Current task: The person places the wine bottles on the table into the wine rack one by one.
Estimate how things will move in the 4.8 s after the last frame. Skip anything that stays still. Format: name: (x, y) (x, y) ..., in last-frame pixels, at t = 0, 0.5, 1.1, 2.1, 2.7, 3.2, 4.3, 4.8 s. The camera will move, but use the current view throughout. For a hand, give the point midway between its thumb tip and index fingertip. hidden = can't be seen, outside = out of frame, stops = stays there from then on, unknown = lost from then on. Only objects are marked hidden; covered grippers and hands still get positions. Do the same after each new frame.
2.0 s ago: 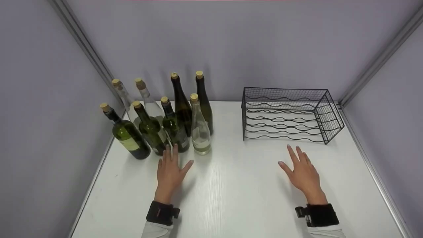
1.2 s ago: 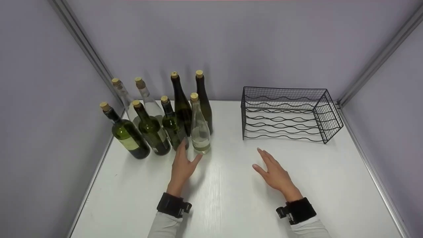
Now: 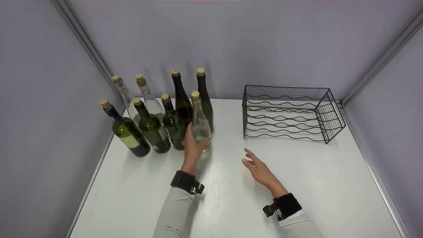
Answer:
clear wine bottle with gold and white label: (200, 127) (205, 127) (219, 135) (227, 148) (229, 151) (234, 153) (272, 154) (283, 151)
left hand: (199, 130) (202, 131) (217, 137) (222, 145) (225, 147) (231, 151) (244, 164) (244, 165)
right hand: (243, 154) (243, 152) (249, 147) (253, 154) (246, 165) (255, 169) (299, 175) (310, 174)

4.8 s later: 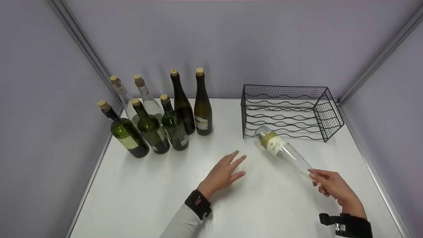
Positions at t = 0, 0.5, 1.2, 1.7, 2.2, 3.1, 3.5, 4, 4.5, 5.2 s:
clear wine bottle with gold and white label: (283, 150) (300, 143) (317, 139) (317, 134) (313, 126) stops
left hand: (244, 165) (247, 166) (249, 168) (252, 170) (254, 167) (259, 166) unknown
right hand: (309, 173) (319, 168) (327, 165) (325, 158) (320, 148) (320, 147) (320, 146) (321, 151) stops

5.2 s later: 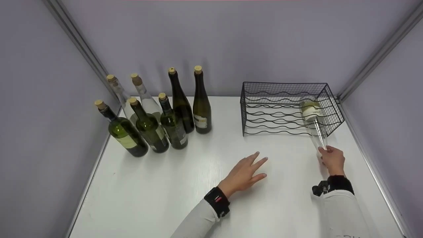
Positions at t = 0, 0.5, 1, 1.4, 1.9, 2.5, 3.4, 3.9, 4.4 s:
left hand: (266, 167) (261, 164) (250, 158) (233, 152) (213, 148) (188, 143) (171, 133) (173, 125) (176, 125)
right hand: (323, 146) (325, 143) (301, 143) (285, 146) (267, 149) unknown

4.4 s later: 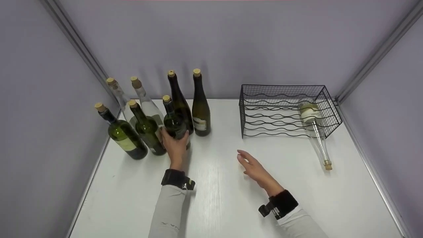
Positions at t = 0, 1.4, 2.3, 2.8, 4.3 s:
green wine bottle with cream and dark label: (176, 128) (206, 145) (215, 155) (220, 156) (262, 156)
left hand: (175, 127) (202, 144) (215, 153) (221, 155) (238, 167)
right hand: (237, 153) (243, 150) (238, 166) (241, 166) (284, 171)

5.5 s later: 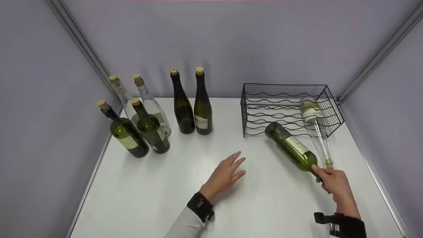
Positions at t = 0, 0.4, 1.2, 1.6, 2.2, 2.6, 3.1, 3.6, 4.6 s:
green wine bottle with cream and dark label: (294, 149) (302, 146) (299, 137) (299, 134) (297, 130) (296, 126) stops
right hand: (312, 170) (316, 168) (308, 158) (304, 154) (302, 149) (301, 144) (303, 144) (300, 143) (301, 150)

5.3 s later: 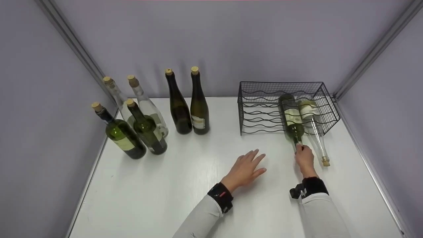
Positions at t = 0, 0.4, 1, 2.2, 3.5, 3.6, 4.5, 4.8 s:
right hand: (297, 148) (299, 147) (299, 146) (278, 146) (244, 156) (243, 156) (236, 155) (234, 155)

